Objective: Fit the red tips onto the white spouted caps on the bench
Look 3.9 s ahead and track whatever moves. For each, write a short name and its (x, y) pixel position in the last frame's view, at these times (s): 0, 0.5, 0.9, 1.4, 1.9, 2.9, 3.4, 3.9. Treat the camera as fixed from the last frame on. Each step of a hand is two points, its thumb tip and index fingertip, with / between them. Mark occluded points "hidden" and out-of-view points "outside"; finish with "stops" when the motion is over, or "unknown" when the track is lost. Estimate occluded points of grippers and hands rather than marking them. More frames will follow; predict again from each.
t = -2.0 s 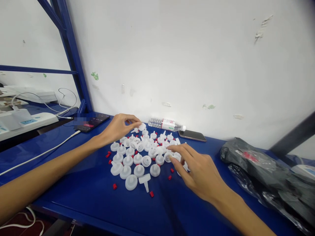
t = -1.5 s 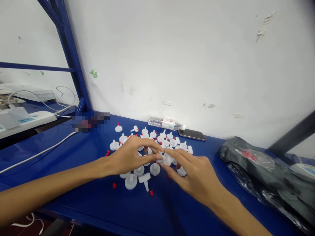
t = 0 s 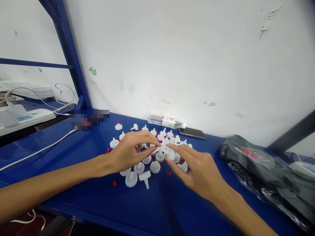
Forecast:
white spouted cap: (170, 153) (168, 157) (167, 158) (169, 159) (168, 159) (168, 161) (168, 160) (158, 132)
left hand: (156, 148)/(163, 147) (155, 154)/(162, 154) (154, 155)/(162, 155) (148, 151)/(164, 155) (149, 153)/(165, 157) (149, 155)/(164, 158) (153, 156)/(164, 157) (147, 133)/(152, 130)
right hand: (170, 159)/(167, 146) (168, 161)/(165, 148) (167, 163)/(163, 149) (167, 164)/(164, 149) (166, 167)/(163, 149) (166, 169)/(162, 148) (167, 168)/(163, 148) (171, 159)/(171, 137)

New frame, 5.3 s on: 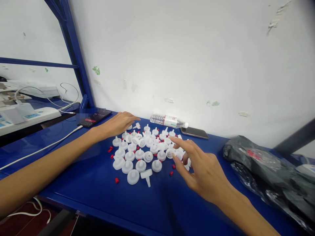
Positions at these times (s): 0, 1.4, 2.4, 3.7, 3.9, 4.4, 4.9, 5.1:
white spouted cap: (138, 126) (141, 127) (161, 149) (156, 147) (159, 154) (158, 154) (158, 155) (158, 157)
small red tip: (171, 174) (171, 174) (171, 174) (170, 159) (170, 157) (169, 157) hidden hidden
left hand: (133, 123)/(140, 121) (141, 126)/(142, 126) (163, 154)/(165, 149) (160, 156)/(166, 145) (161, 164)/(166, 153) (161, 164)/(165, 155) (161, 165)/(164, 154) (161, 166)/(164, 158)
right hand: (177, 157)/(171, 139) (176, 157)/(169, 143) (169, 163)/(165, 154) (175, 158)/(172, 158) (173, 159)/(170, 155) (173, 160)/(169, 158) (176, 159)/(170, 160) (176, 159)/(170, 161)

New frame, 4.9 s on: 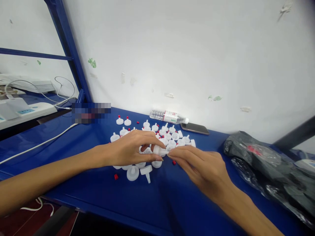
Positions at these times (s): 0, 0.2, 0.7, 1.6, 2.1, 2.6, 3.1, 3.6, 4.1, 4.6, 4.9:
white spouted cap: (159, 151) (159, 153) (159, 157) (159, 157) (157, 140) (153, 133) (152, 130) (149, 125) (136, 111) (123, 108) (123, 109)
small red tip: hidden hidden hidden (170, 156) (163, 136) (158, 127) (156, 124) (153, 120) (138, 105) (124, 101) (125, 103)
left hand: (161, 161)/(165, 151) (161, 163)/(164, 154) (162, 167)/(166, 157) (163, 166)/(164, 159) (161, 146)/(162, 138) (158, 136)/(157, 131) (156, 133)/(155, 127) (154, 128)/(152, 122) (141, 112)/(138, 108) (129, 106)/(126, 106) (129, 108)/(127, 108)
right hand: (177, 155)/(171, 156) (177, 156)/(171, 157) (177, 157)/(171, 159) (172, 159)/(169, 154) (176, 154)/(170, 144) (178, 154)/(170, 146) (178, 154)/(169, 149) (177, 155)/(168, 149) (177, 156)/(168, 151) (176, 157)/(167, 152) (176, 158)/(166, 152)

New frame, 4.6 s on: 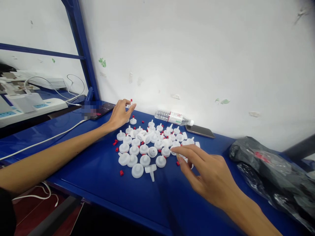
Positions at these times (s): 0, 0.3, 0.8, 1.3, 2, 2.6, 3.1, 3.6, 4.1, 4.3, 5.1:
white spouted cap: (130, 106) (129, 108) (127, 106) (124, 111) (121, 116) hidden hidden hidden (123, 117) stops
small red tip: (131, 100) (131, 102) (128, 101) (125, 106) (121, 112) stops
right hand: (181, 157)/(172, 152) (181, 158)/(171, 152) (181, 159)/(171, 153) (180, 159)/(171, 153) (179, 160)/(169, 154) (179, 159)/(170, 156) (168, 170)/(159, 156) (169, 165)/(163, 158) (174, 163)/(164, 159) (173, 162)/(167, 160) (169, 163)/(168, 164)

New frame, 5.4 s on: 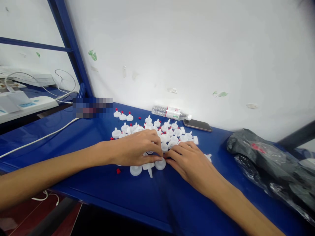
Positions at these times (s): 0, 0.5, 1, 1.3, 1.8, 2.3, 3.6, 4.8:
white spouted cap: (160, 163) (162, 152) (163, 200) (162, 178) (166, 169) (163, 162) (162, 165) (122, 94)
small red tip: hidden hidden (165, 158) (170, 151) (175, 149) (177, 152) hidden (124, 86)
left hand: (162, 161)/(163, 161) (160, 149)/(163, 150) (167, 215)/(172, 211) (169, 183)/(169, 183) (173, 165)/(167, 178) (173, 168)/(174, 168) (170, 174)/(177, 157) (129, 96)/(123, 87)
right hand: (167, 159)/(167, 159) (168, 157)/(169, 158) (167, 158)/(167, 159) (172, 153)/(171, 153) (176, 150)/(173, 149) (177, 155)/(173, 154) (169, 159)/(166, 159) (183, 135)/(176, 141)

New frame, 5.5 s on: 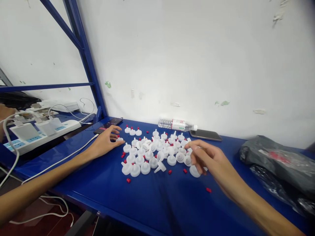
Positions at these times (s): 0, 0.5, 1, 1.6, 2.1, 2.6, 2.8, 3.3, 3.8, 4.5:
right hand: (190, 143)/(185, 149) (206, 135)/(202, 141) (196, 143)/(198, 152) (199, 142)/(194, 143) (202, 139)/(197, 142) (201, 139)/(196, 142) (201, 139)/(197, 143) (197, 143)/(194, 145) (191, 154)/(190, 153) (193, 151)/(195, 151)

